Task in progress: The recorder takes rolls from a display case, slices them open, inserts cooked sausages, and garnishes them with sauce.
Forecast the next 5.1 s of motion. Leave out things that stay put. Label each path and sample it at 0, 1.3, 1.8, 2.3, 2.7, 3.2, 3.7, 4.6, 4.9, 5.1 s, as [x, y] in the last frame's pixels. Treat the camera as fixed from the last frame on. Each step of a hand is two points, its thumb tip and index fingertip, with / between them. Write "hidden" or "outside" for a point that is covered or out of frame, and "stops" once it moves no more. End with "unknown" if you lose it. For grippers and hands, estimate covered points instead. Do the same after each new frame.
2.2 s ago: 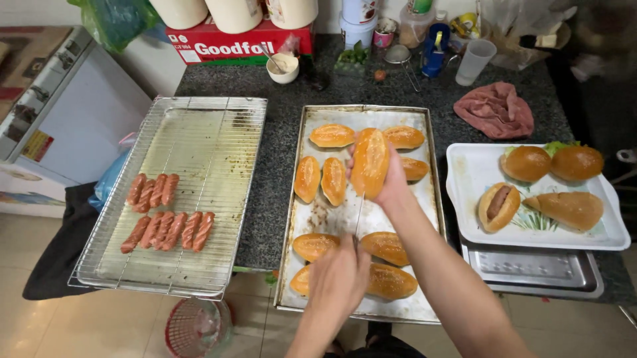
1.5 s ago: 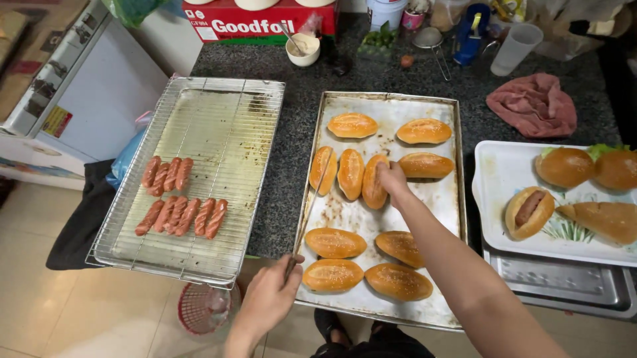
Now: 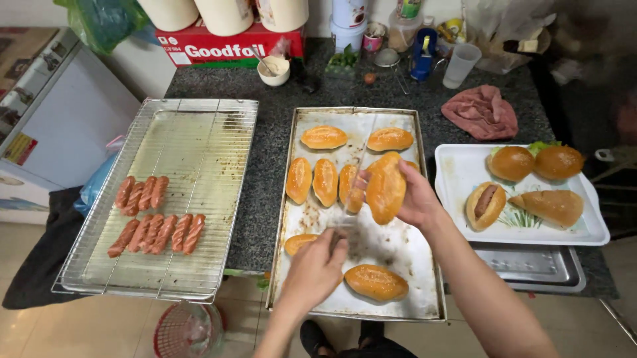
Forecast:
long serrated knife: [351, 189] [374, 181] [374, 189] [375, 200] [375, 216] [375, 218] [325, 219] [296, 217] [264, 234] [257, 236]
oval golden bread roll: [385, 187] [372, 183] [374, 178] [380, 173] [386, 167] [389, 166] [392, 194] [374, 204] stops
oval golden bread roll: [301, 245] [301, 245] [301, 245] [301, 245] [301, 245] [301, 245] [301, 245] [301, 245] [317, 247] [311, 248]
left hand: [345, 242]/[342, 239] [376, 228]/[362, 227] [377, 237]/[362, 235] [380, 238]/[366, 241] [379, 244]/[367, 247] [379, 242]/[366, 243] [317, 271]/[314, 267] [299, 270]/[296, 261] [261, 289]/[262, 277] [252, 291]/[255, 281]
right hand: [401, 158]/[368, 167] [386, 150]/[359, 156] [387, 146]/[363, 155] [391, 138]/[368, 143] [398, 135]/[374, 139] [399, 134]/[377, 139] [397, 170]/[387, 175] [314, 218]/[316, 219] [308, 232]/[318, 234] [307, 239]/[312, 232]

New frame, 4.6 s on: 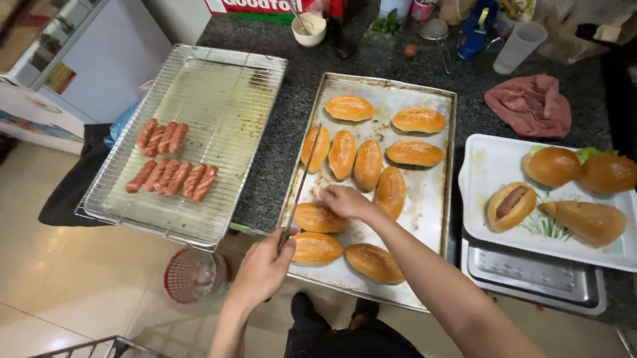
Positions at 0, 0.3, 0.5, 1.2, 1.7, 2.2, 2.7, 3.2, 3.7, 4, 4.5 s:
long serrated knife: [300, 189] [266, 200] [260, 201] [329, 156] [330, 161] [332, 169] [328, 169] [324, 173] [321, 174] [317, 184] [314, 198]
oval golden bread roll: [320, 218] [316, 223] [306, 223] [293, 170] [309, 173] [313, 172] [310, 171] [310, 161] [310, 158] [313, 155] [318, 148]
left hand: [293, 241]/[293, 232] [254, 252]/[258, 241] [246, 253]/[251, 244] [314, 217]/[309, 212] [320, 215]/[312, 212] [324, 228]/[313, 227] [322, 226]/[313, 229] [320, 222]/[310, 222] [316, 224]/[307, 228] [313, 228]/[304, 232] [310, 232]/[301, 233]
right hand: [321, 194]/[324, 195] [314, 206]/[325, 211] [312, 214]/[319, 208] [373, 132]/[323, 129] [367, 134]/[323, 138] [366, 134]/[323, 141] [359, 135]/[321, 142] [356, 126]/[322, 135] [353, 123]/[323, 131] [356, 121]/[325, 128] [357, 118]/[327, 121]

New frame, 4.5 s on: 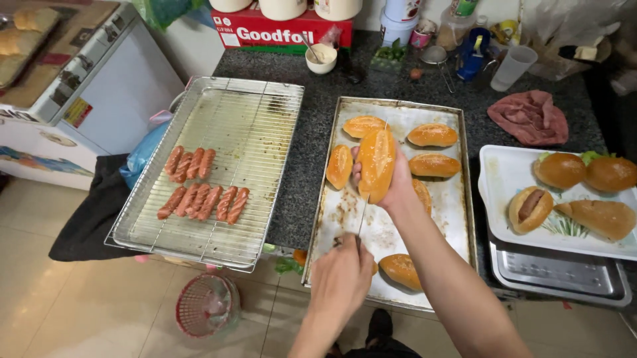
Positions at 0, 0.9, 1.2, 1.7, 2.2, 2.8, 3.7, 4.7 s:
long serrated knife: [363, 214] [283, 231] [282, 230] [293, 228] [315, 225] [404, 188] [388, 193] [389, 211]
oval golden bread roll: [376, 165] [330, 220] [328, 227] stops
oval golden bread roll: [372, 266] [372, 266] [372, 266] [333, 284] [365, 224] [411, 202] [396, 204] [403, 194]
left hand: [365, 246]/[352, 249] [272, 286]/[272, 279] [268, 284]/[269, 274] [281, 282]/[282, 273] [313, 268]/[310, 261] [399, 241]/[386, 241] [387, 252]/[374, 254] [385, 264]/[370, 265]
right hand: [389, 139]/[362, 143] [338, 199]/[337, 202] [349, 203]/[358, 200] [327, 272]/[337, 265] [369, 198]/[346, 204] [421, 160]/[382, 164] [404, 163]/[372, 169] [405, 155]/[377, 159]

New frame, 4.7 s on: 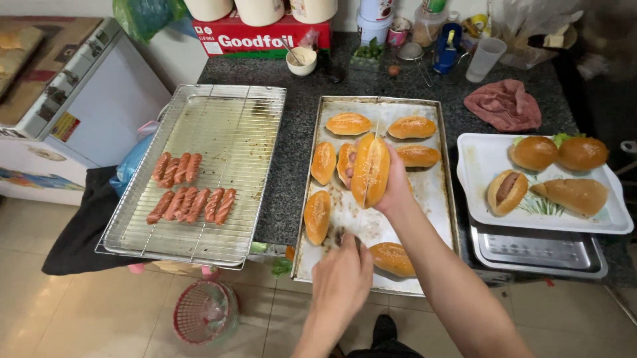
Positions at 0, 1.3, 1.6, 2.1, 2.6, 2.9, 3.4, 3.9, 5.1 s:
long serrated knife: [366, 194] [296, 261] [290, 237] [306, 216] [323, 209] [324, 211] [384, 180] [385, 179] [381, 193]
oval golden bread roll: [369, 170] [369, 187] [345, 215] [340, 219] stops
oval golden bread roll: [392, 260] [392, 260] [392, 260] [392, 260] [387, 271] [384, 267] [394, 179] [384, 182] [382, 189]
left hand: [364, 244]/[351, 247] [292, 306]/[294, 291] [287, 279]/[284, 273] [299, 268]/[298, 260] [312, 260]/[313, 253] [314, 263]/[313, 256] [372, 234]/[365, 230] [382, 224]/[370, 222] [380, 247]/[367, 248]
right hand: [382, 142]/[355, 147] [388, 164]/[367, 163] [349, 196]/[347, 197] [376, 206]/[375, 205] [376, 259]/[379, 260] [374, 256]/[373, 254] [421, 143]/[377, 148] [405, 148]/[369, 152] [395, 155]/[364, 159]

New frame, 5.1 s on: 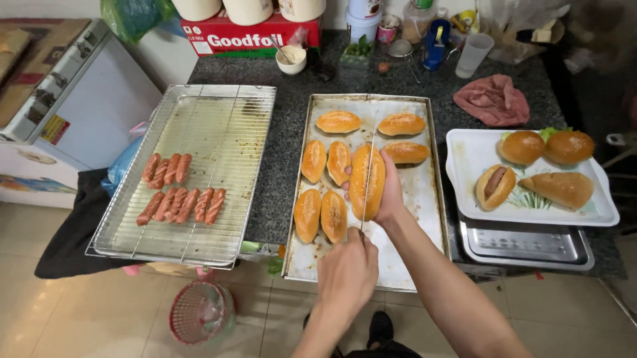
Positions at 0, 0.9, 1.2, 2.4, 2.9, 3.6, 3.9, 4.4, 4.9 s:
long serrated knife: [367, 187] [375, 201] [376, 199] [382, 229] [280, 182] [278, 198] stops
oval golden bread roll: [366, 182] [379, 178] [383, 178] [416, 147] [358, 159] [286, 158] [266, 172] [266, 178] [316, 177]
scored cooked sausage: [214, 206] [214, 206] [214, 206] [214, 206] [214, 206] [214, 206] [211, 194] [284, 180] [322, 180]
left hand: [368, 240]/[356, 242] [377, 247]/[364, 250] [379, 244]/[366, 249] [367, 299]/[363, 289] [278, 216]/[269, 217] [216, 202]/[206, 202] [209, 209]/[201, 207] [273, 191]/[275, 187] [318, 193]/[311, 186]
right hand: [384, 150]/[353, 154] [391, 146]/[361, 153] [393, 146]/[362, 154] [417, 126]/[393, 128] [374, 141]/[350, 143] [310, 159]/[307, 160] [290, 171]/[291, 171] [288, 180]/[291, 173] [333, 185]/[332, 176]

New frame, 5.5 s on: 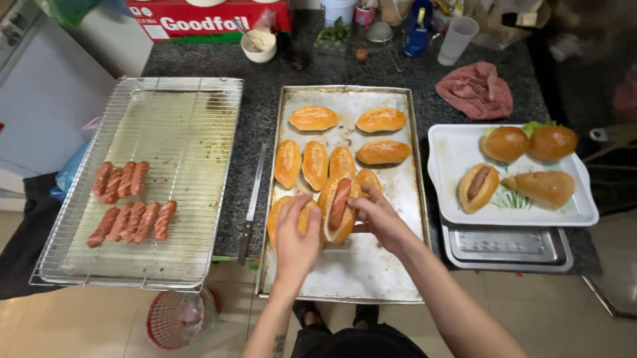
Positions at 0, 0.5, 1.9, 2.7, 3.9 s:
oval golden bread roll: [369, 182] [369, 182] [368, 185] [254, 180] [335, 181]
oval golden bread roll: [338, 209] [403, 237] [407, 234] stops
scored cooked sausage: [339, 203] [403, 237] [411, 232] stops
scored cooked sausage: [165, 220] [165, 220] [170, 210] [182, 204] [333, 184]
left hand: [315, 208]/[309, 197] [389, 233]/[390, 237] [178, 213]/[175, 211] [181, 208]/[173, 219] [333, 199]/[324, 190]
right hand: [353, 199]/[350, 186] [412, 228]/[411, 225] [370, 178]/[376, 176] [261, 170]/[265, 165] [346, 190]/[344, 172]

